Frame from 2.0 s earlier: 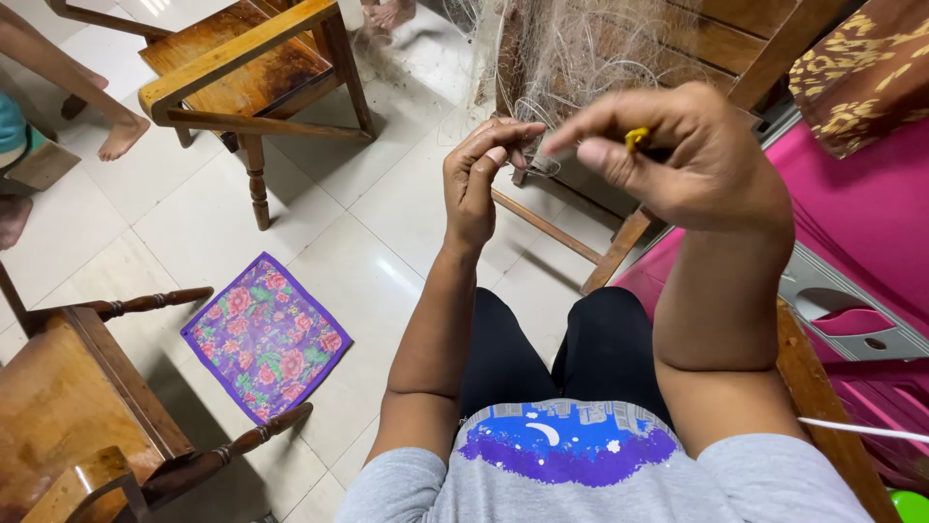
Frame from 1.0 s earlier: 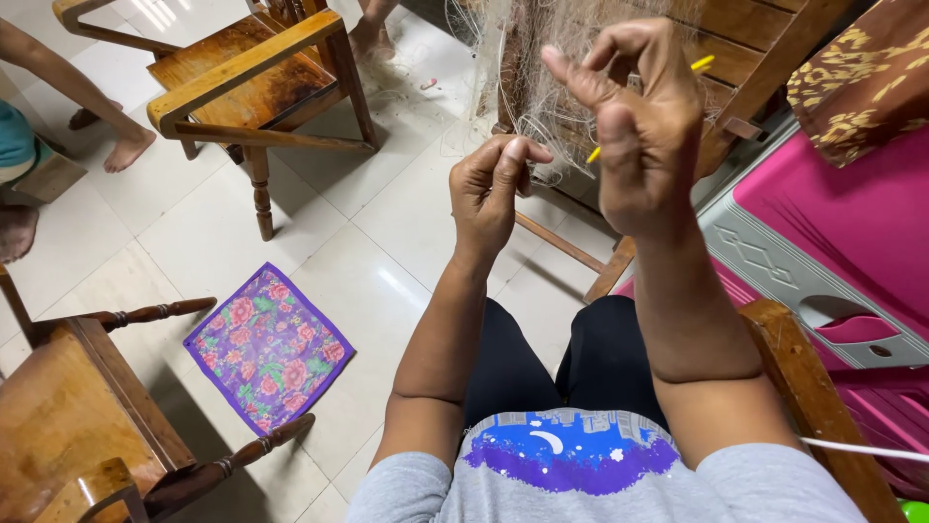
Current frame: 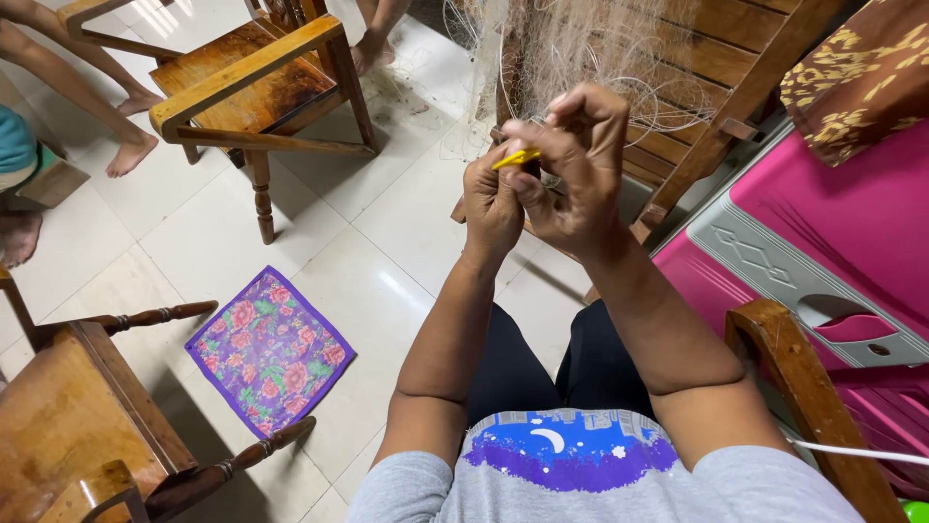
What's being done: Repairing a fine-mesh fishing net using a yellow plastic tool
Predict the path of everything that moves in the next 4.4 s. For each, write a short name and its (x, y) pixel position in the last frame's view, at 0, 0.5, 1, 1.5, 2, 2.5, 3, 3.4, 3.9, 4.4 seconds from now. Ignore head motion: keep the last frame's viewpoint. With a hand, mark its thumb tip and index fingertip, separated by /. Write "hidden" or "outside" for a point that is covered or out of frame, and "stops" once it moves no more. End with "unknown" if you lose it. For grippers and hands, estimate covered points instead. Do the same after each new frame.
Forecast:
yellow plastic netting needle: (523, 155) (677, 186) (583, 290) (572, 348) (782, 81) (906, 141) outside (858, 98) (567, 197) (486, 361)
fine-mesh fishing net: (581, 65) (575, 74) (576, 75) (575, 70) (600, 63) (641, 67) (635, 73) (637, 69) (626, 67) (639, 57)
left hand: (511, 167)/(532, 179) (497, 132)/(531, 157) (483, 136)/(534, 155) (526, 134)/(537, 129) (640, 168)/(665, 144) (750, 201)/(776, 144) (790, 208)/(806, 143) (780, 207)/(792, 158) (682, 176)/(669, 160) (632, 162)/(668, 177)
right hand: (517, 174)/(510, 123) (699, 168)/(694, 166) (566, 283)/(537, 269) (527, 330)/(514, 330) (844, 152)/(794, 5) (830, 110)/(839, 97) (892, 122)/(869, 120) (781, 110)/(785, 104) (521, 233)/(536, 236) (470, 376)/(469, 395)

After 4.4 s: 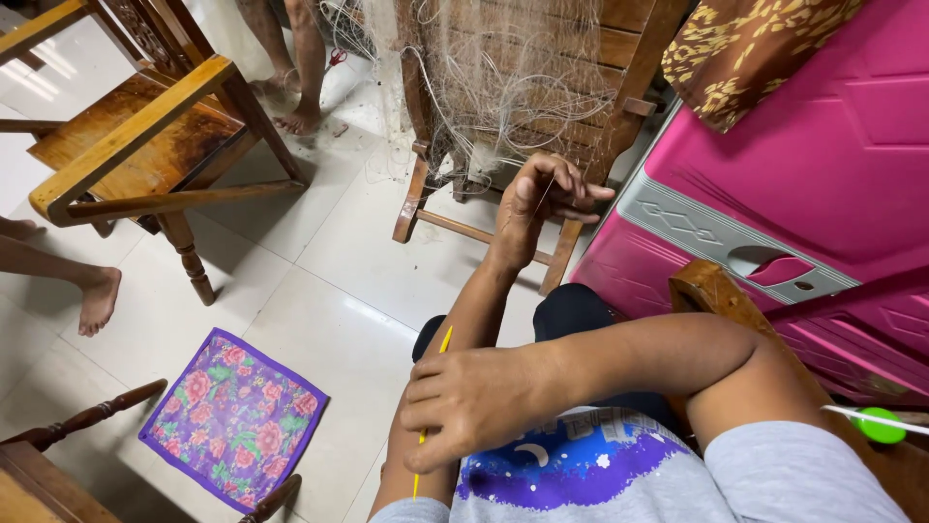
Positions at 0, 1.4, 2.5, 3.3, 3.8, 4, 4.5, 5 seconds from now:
yellow plastic netting needle: (427, 414) (572, 158) (562, 170) (555, 162) (730, 194) (600, 160) (450, 295) (434, 327)
fine-mesh fishing net: (508, 80) (493, 79) (488, 80) stops
left hand: (525, 184)/(567, 187) (505, 165)/(511, 174) (494, 165)/(505, 163) (491, 163)/(499, 158) (487, 158)/(492, 155) (483, 160)/(489, 166) (497, 163)/(491, 136) (481, 160)/(471, 140)
right hand: (413, 435)/(416, 455) (564, 155)/(566, 146) (549, 159)/(555, 154) (542, 153)/(548, 144) (711, 214)/(720, 200) (578, 183)/(592, 128) (451, 289)/(412, 237) (450, 314)/(407, 270)

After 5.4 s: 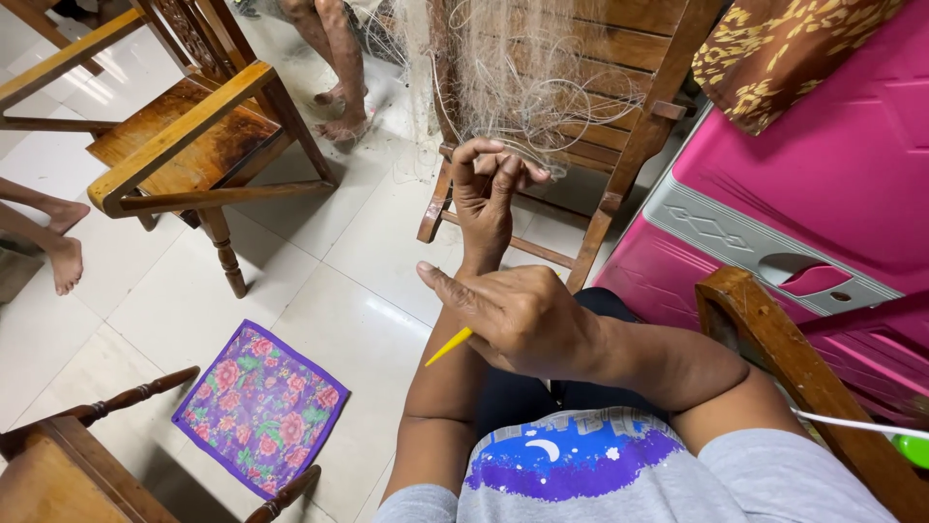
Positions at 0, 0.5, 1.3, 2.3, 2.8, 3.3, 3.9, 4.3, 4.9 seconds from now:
yellow plastic netting needle: (457, 340) (487, 327) (529, 267) (523, 141) (555, 175) (789, 75) (611, 287) (565, 286) (531, 263)
fine-mesh fishing net: (517, 76) (519, 58) (521, 55) (519, 48) (515, 57) (510, 60) (512, 61) stops
left hand: (511, 161)/(501, 147) (522, 158)/(520, 148) (503, 142)/(525, 149) (492, 153)/(524, 158) (489, 135)/(529, 148) (476, 135)/(520, 141) (484, 131)/(525, 140) (517, 131)/(522, 153) (513, 152)/(515, 154)
right hand: (455, 317)/(425, 273) (478, 301)/(448, 275) (475, 284)/(453, 219) (522, 140)/(524, 113) (552, 183)/(555, 176) (783, 92)/(794, 83) (601, 286)/(573, 262) (525, 298)/(508, 285) (484, 337)/(465, 260)

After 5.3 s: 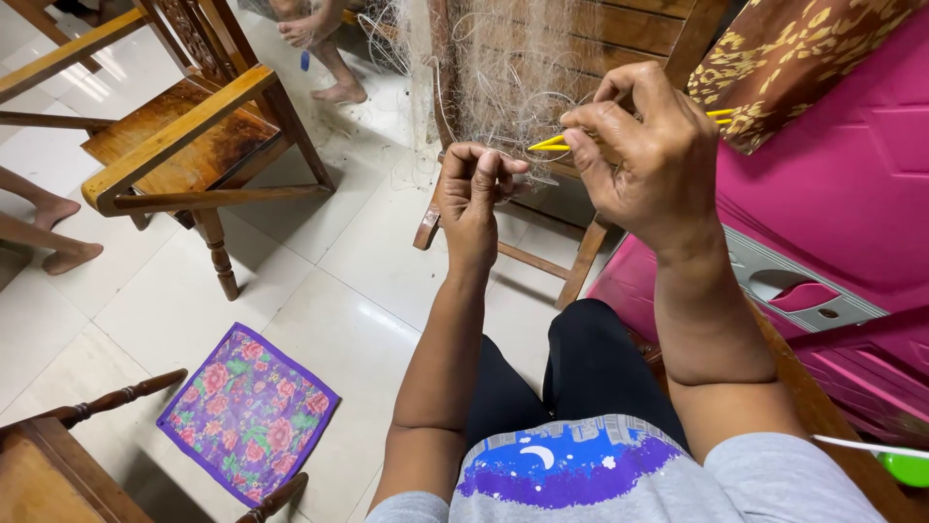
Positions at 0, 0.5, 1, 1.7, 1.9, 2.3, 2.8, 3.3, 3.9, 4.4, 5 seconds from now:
yellow plastic netting needle: (627, 131) (544, 160) (703, 109) (585, 241) (518, 284) (580, 258) (548, 266) (512, 278) (500, 306) (503, 283) (522, 266)
fine-mesh fishing net: (520, 76) (518, 68) (515, 79) (513, 82) (515, 82) (501, 82) (494, 87) (485, 88) stops
left hand: (487, 155)/(492, 163) (494, 166)/(499, 166) (517, 174)/(517, 174) (529, 176)/(541, 163) (528, 159)/(561, 129) (425, 169)/(443, 128) (411, 175)/(429, 165) (430, 247)/(398, 204) (440, 248)/(407, 208) (465, 219)/(414, 189) (464, 206)/(408, 198)
right hand: (567, 123)/(571, 118) (507, 182)/(499, 152) (679, 125)/(695, 114) (533, 219)/(518, 214) (490, 263)/(483, 253) (549, 231)/(538, 225) (522, 254)/(519, 237) (476, 259)/(458, 262) (488, 278)/(448, 269) (509, 265)/(491, 266) (524, 256)/(505, 252)

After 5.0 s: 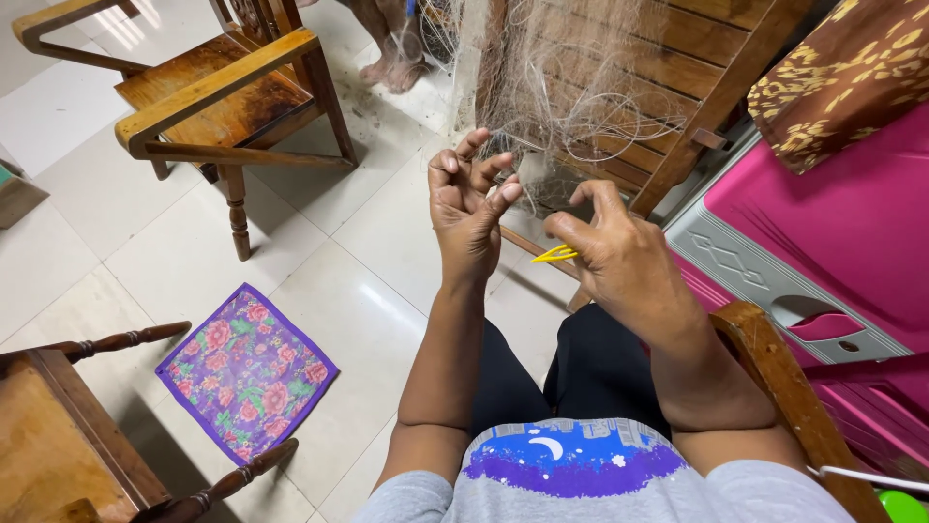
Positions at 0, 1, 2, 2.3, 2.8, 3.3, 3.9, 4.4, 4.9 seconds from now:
yellow plastic netting needle: (563, 253) (551, 285) (533, 145) (573, 105) (569, 89) (539, 86) (477, 194) (514, 319) (452, 387)
fine-mesh fishing net: (552, 76) (542, 72) (542, 63) (543, 56) (533, 54) (539, 50) (550, 69) stops
left hand: (514, 186)/(458, 171) (500, 213)/(458, 172) (465, 234)/(451, 171) (452, 235)/(437, 158) (446, 240)/(429, 154) (446, 242)/(429, 152) (423, 232)/(426, 186) (442, 216)/(430, 188) (472, 165)/(436, 178)
right hand: (566, 244)/(549, 237) (533, 264)/(516, 225) (548, 133)/(536, 134) (530, 106)/(517, 122) (518, 93)/(510, 117) (505, 109)/(503, 131) (476, 246)/(461, 252) (498, 326)/(494, 320) (438, 415)/(429, 419)

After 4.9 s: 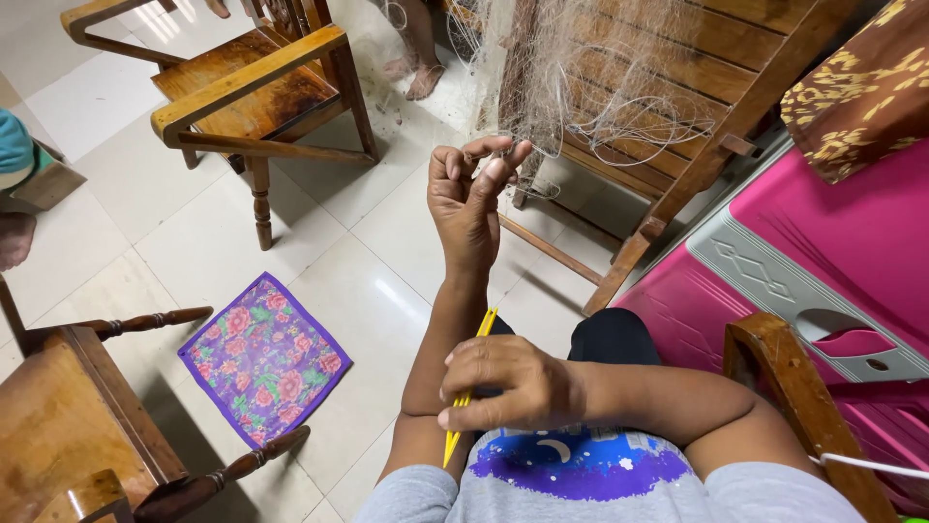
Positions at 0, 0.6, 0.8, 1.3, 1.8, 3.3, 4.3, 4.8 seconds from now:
yellow plastic netting needle: (466, 386) (479, 410) (555, 287) (697, 104) (820, 75) (561, 85) (561, 274) (565, 321)
fine-mesh fishing net: (573, 76) (576, 73) (577, 75) (576, 75) (579, 77) (588, 58) (590, 80) (588, 80)
left hand: (496, 166)/(458, 178) (486, 152)/(452, 172) (486, 150)/(451, 171) (490, 143)/(459, 171) (490, 141)/(463, 172) (507, 142)/(476, 174) (498, 138)/(469, 171) (503, 149)/(472, 182)
right hand: (452, 413)/(442, 417) (457, 467)/(459, 462) (512, 308)/(493, 303) (702, 120)/(763, 122) outside/(928, 96) (517, 170)/(502, 159) (521, 269)/(522, 228) (526, 283)/(511, 273)

